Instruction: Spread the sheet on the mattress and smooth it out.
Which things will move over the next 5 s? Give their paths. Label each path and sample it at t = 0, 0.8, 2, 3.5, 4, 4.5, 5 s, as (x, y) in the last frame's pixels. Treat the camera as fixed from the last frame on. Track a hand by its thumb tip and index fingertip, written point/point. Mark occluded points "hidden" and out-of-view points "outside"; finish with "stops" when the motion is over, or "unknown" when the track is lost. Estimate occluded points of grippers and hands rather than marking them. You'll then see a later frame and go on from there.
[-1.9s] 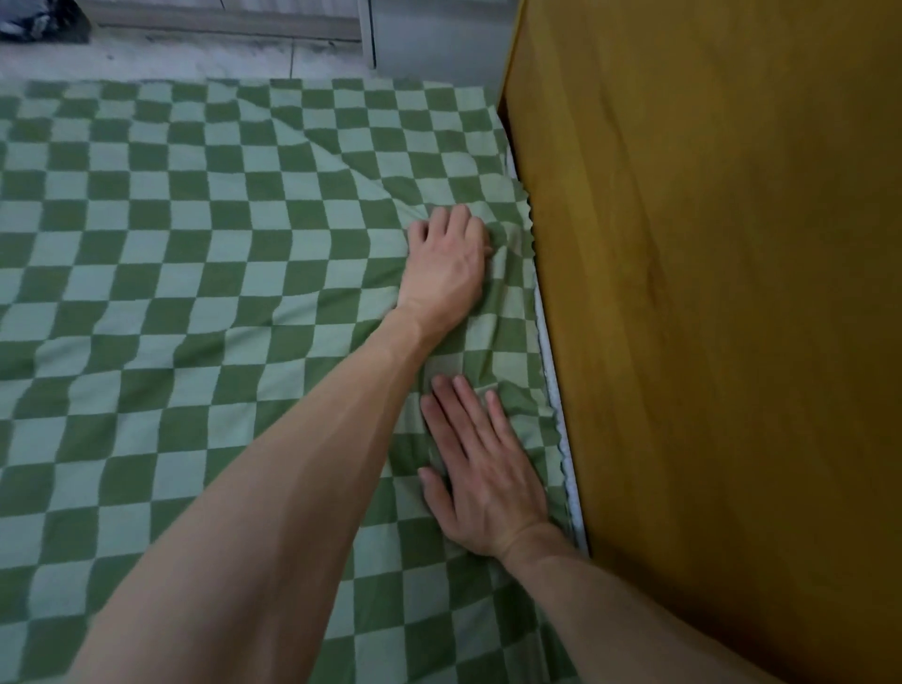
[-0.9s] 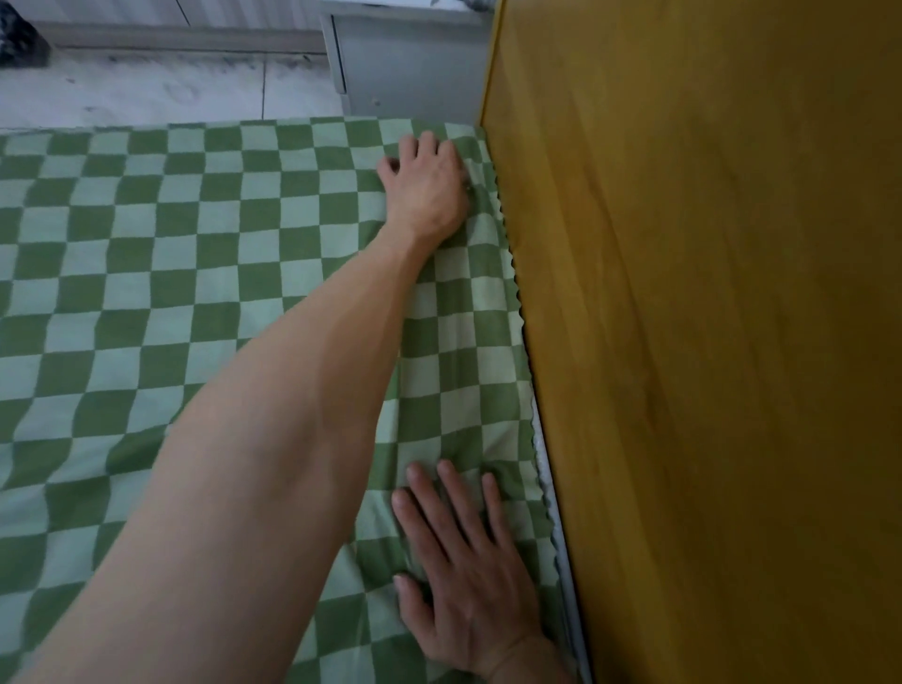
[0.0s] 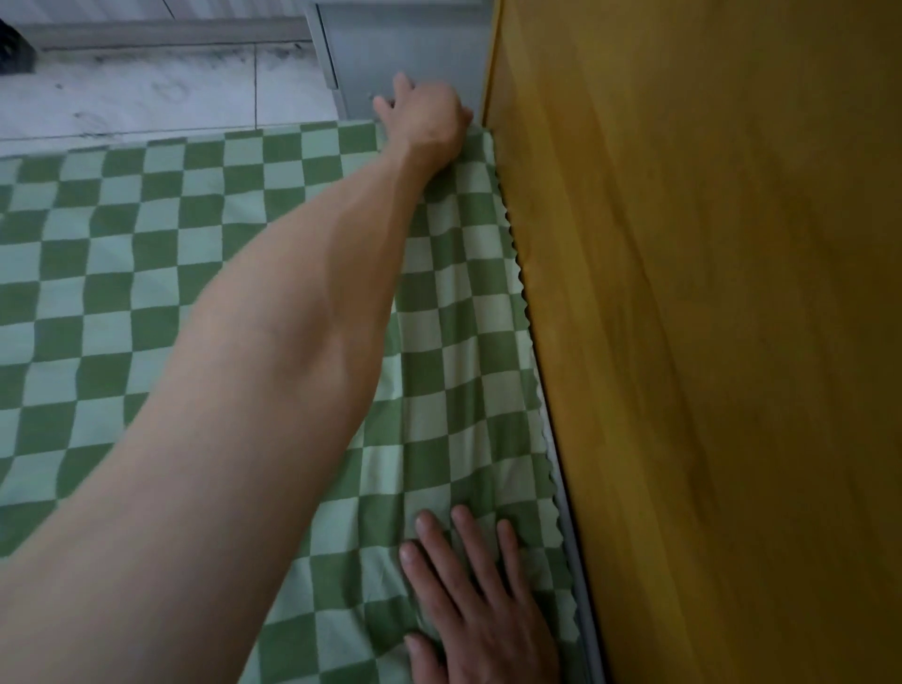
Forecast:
green checkered bed sheet: (282, 381) (198, 466) outside outside outside outside outside
left hand: (467, 110)/(450, 129) (302, 481)/(263, 410) outside/(377, 644) outside outside outside unknown
right hand: (403, 622)/(409, 536) (410, 618)/(414, 527) (343, 431)/(400, 350) outside outside unknown

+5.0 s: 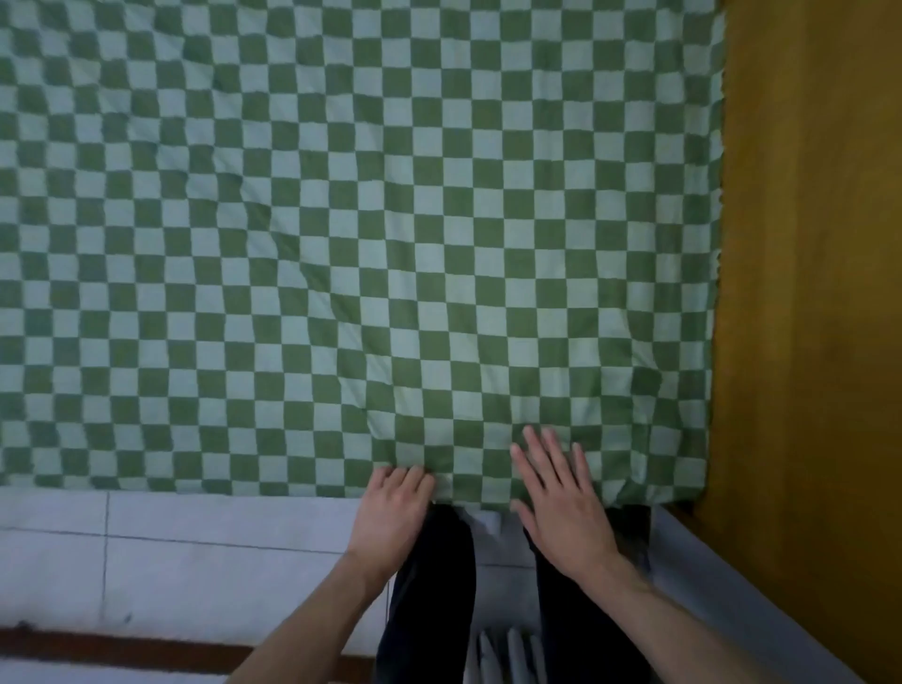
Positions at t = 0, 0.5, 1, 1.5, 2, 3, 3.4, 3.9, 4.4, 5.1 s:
green checkered bed sheet: (352, 247) (372, 279) (454, 284) (510, 324) (547, 302) (417, 288) (287, 276) (159, 255) (83, 273) (45, 295)
left hand: (415, 501)/(421, 496) (396, 508)/(395, 476) (478, 508)/(517, 457) (572, 514)/(606, 468) (639, 435)/(655, 401) (373, 449)/(357, 409) (185, 442)/(151, 445) (105, 454)/(107, 466) (32, 473)/(48, 484) outside/(1, 492)
right hand: (518, 500)/(524, 447) (609, 448)/(651, 425) (571, 391)/(591, 350) (641, 444)/(672, 427) (662, 441)/(696, 439) (512, 480)/(540, 439) (405, 441)/(429, 406) (288, 433)/(324, 391) (173, 363)/(184, 319) (139, 347)/(158, 303)

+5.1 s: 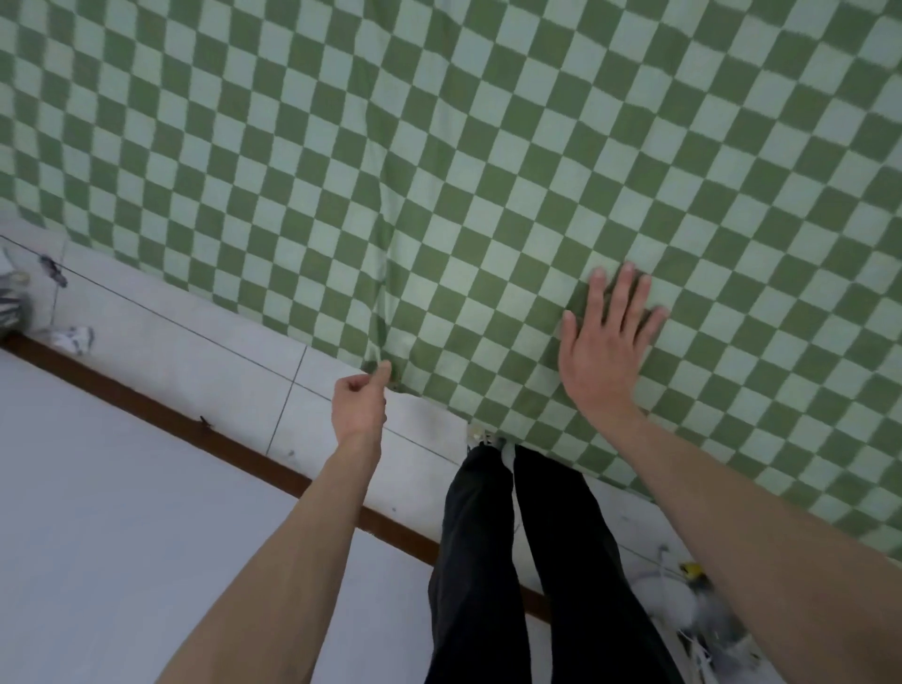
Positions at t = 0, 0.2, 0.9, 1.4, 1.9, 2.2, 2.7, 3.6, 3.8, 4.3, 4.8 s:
green checkered bed sheet: (493, 212) (465, 200) (268, 146) (161, 76) outside outside outside outside outside outside (0, 119)
left hand: (379, 363)/(373, 383) (306, 318)/(315, 337) (183, 270)/(197, 291) (61, 210)/(98, 244) outside outside outside outside outside outside (42, 254)/(53, 226)
right hand: (576, 311)/(614, 272) (555, 296)/(582, 253) (323, 276)/(346, 236) (274, 149)/(318, 121) (100, 178)/(93, 129) (136, 18)/outside (32, 83)/(75, 63) outside outside outside outside

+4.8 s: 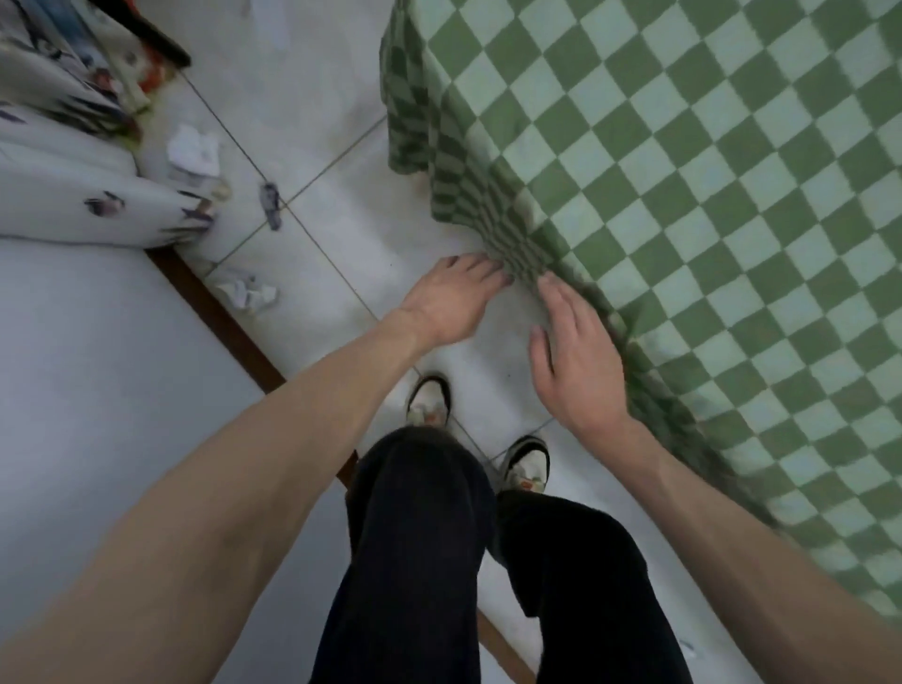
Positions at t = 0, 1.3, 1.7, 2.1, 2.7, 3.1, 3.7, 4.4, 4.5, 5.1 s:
green checkered bed sheet: (705, 205) (635, 265) (632, 250) (636, 256) (647, 236) (665, 247) (659, 243) (659, 240) (658, 239) (622, 153)
left hand: (477, 296)/(506, 268) (501, 238)/(503, 230) (510, 274)/(507, 233) (500, 233)/(511, 227) (477, 210)/(487, 202) (472, 218)/(477, 206) (445, 159)/(441, 147) (497, 203)/(469, 168) (489, 196)/(464, 165) (465, 185)/(455, 172)
right hand: (543, 319)/(554, 276) (566, 304)/(563, 310) (567, 318)/(562, 315) (572, 329)/(571, 310) (580, 331)/(575, 313) (569, 336)/(565, 306) (575, 335)/(576, 317) (581, 337)/(581, 329) (579, 336)/(580, 326) (447, 220)/(435, 207)

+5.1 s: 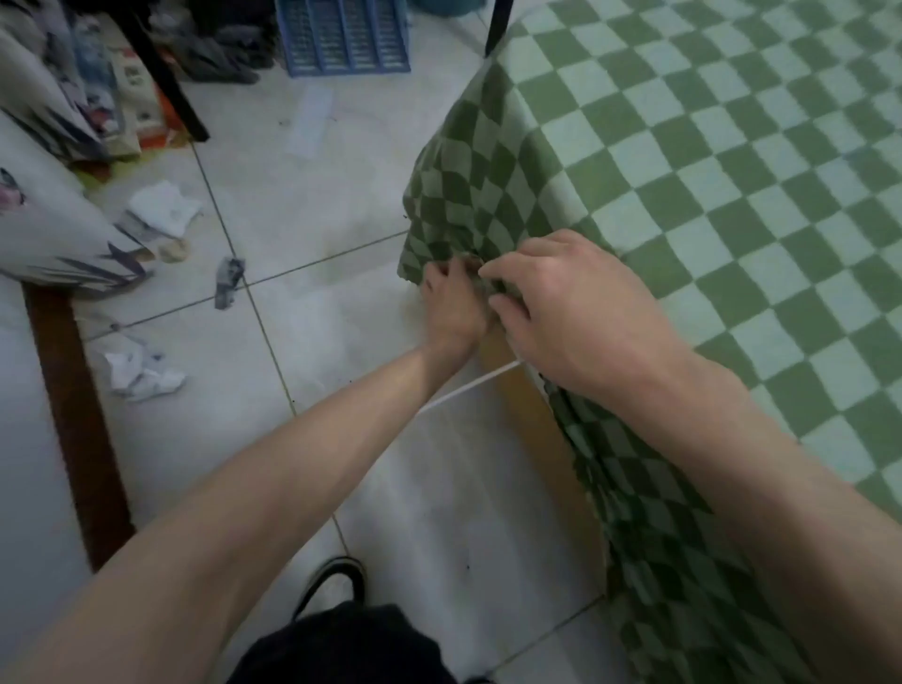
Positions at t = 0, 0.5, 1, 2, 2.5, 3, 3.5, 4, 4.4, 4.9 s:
green checkered bed sheet: (719, 268) (747, 195) (740, 127) (725, 62) (727, 57) (712, 15) (714, 40) (720, 25) (724, 16) (719, 48)
left hand: (486, 293)/(474, 280) (484, 260)/(494, 256) (445, 141)/(481, 180) (465, 151)/(482, 188) (466, 163)/(482, 186) (491, 125)/(515, 151) (486, 201)/(530, 202) (501, 144)/(525, 163) (527, 85)/(518, 140) (491, 146)/(495, 173)
right hand: (503, 279)/(481, 268) (490, 39)/(494, 56) (454, 117)/(485, 155) (460, 51)/(474, 77) (497, 36)/(534, 60) outside outside outside stops

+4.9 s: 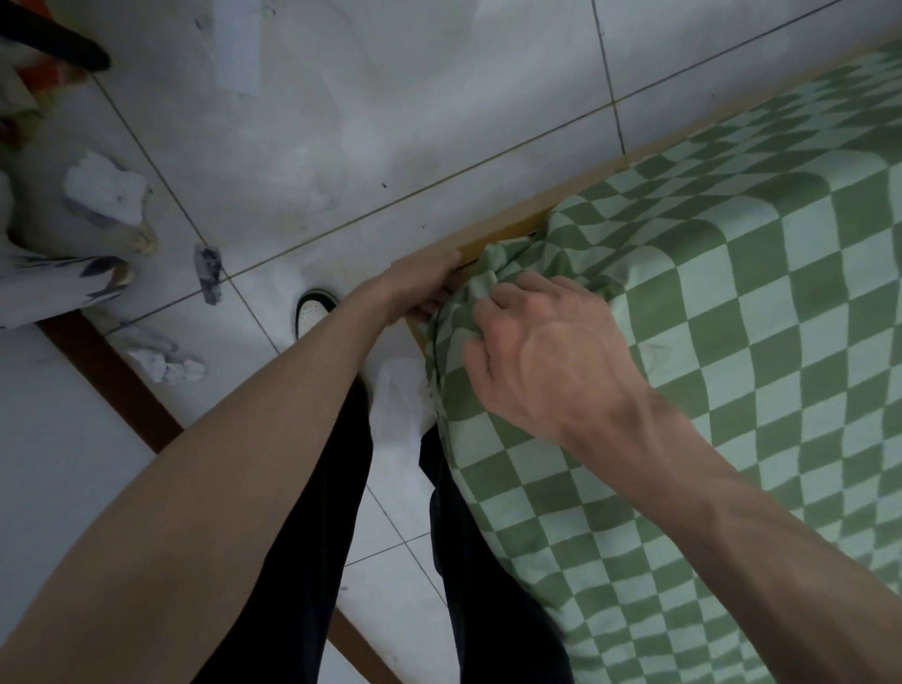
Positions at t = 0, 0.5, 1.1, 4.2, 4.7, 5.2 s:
green checkered bed sheet: (691, 367) (680, 378) (616, 453) (753, 387) stops
left hand: (466, 255)/(466, 295) (450, 287)/(482, 311) (442, 392)/(476, 388) unknown

